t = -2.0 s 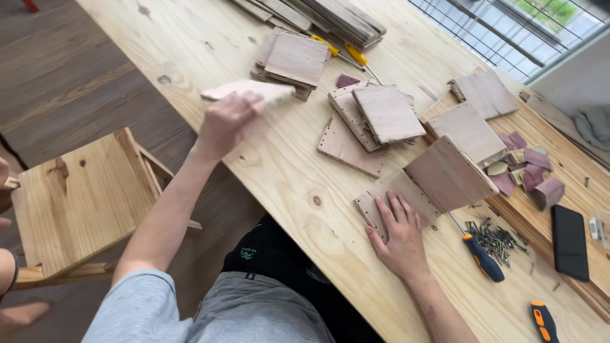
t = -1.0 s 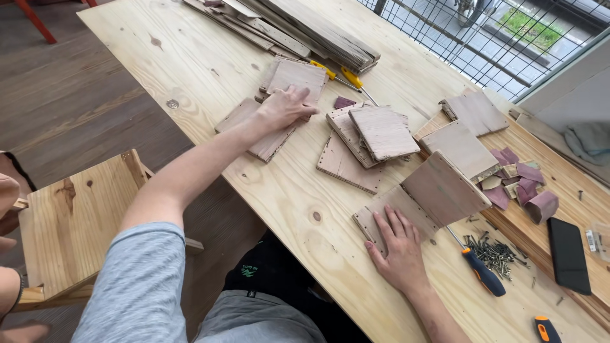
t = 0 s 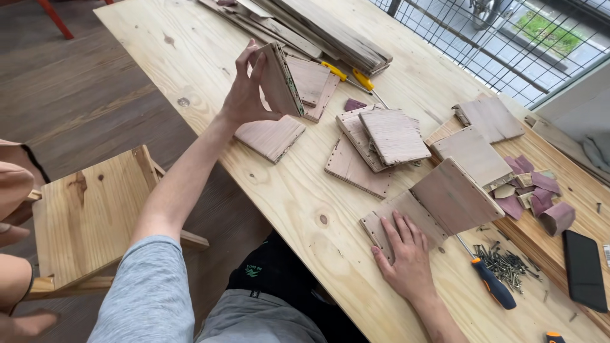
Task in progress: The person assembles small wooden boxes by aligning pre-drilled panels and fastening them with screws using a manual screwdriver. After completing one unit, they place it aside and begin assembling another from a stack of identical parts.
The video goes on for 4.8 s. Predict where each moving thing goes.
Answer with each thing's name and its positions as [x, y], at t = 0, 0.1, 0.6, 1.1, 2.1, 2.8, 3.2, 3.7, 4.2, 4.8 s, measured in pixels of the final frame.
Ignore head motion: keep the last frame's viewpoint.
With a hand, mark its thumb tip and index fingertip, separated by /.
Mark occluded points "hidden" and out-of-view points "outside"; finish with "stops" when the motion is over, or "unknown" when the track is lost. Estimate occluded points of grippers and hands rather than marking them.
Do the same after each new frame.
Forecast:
small plywood panel: [281, 80] [281, 80] [230, 70] stops
small plywood panel: [308, 80] [308, 80] [308, 80] [306, 79] [294, 86] [282, 91] [279, 94] [283, 96] [294, 106] [311, 123]
left hand: [286, 109]/[262, 55] [286, 110]/[260, 54] [245, 90]/[213, 60] [329, 100]/[295, 63] [325, 138]/[282, 75] [264, 87]/[304, 94] [256, 89]/[299, 93] [255, 92]/[299, 92] [327, 144]/[272, 87] [332, 161]/[291, 102]

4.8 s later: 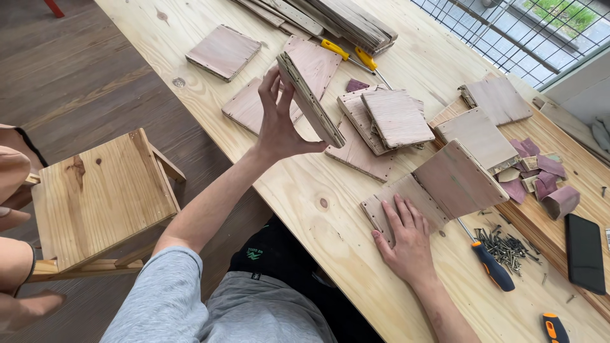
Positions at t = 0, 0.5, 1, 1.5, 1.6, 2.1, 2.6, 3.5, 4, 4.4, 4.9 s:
small plywood panel: [311, 100] [377, 198] [360, 208] [366, 200] [362, 197] [370, 202] [372, 205] [383, 184] [393, 184] [403, 182] [405, 180]
L-shaped plywood box assembly: [434, 192] [434, 192] [421, 229] [416, 240] [421, 237] [428, 204] [430, 208] [449, 182] [462, 180] stops
left hand: [333, 143]/[290, 81] [346, 230]/[398, 175] [335, 241]/[387, 200] [353, 251]/[413, 196] [359, 239]/[414, 189] [380, 240]/[395, 212] [395, 248]/[404, 217] [405, 224]/[415, 198] [431, 242]/[425, 210] [437, 240]/[451, 218] [431, 243]/[449, 204]
right hand: [376, 232]/[384, 202] [445, 210]/[495, 197] [440, 239]/[488, 199] [462, 222]/[453, 211] [461, 235]/[464, 216] [401, 264]/[430, 249] [390, 262]/[418, 254] [393, 228]/[437, 196] [523, 221]/[521, 215] [492, 213]/[493, 202] [493, 216]/[491, 211]

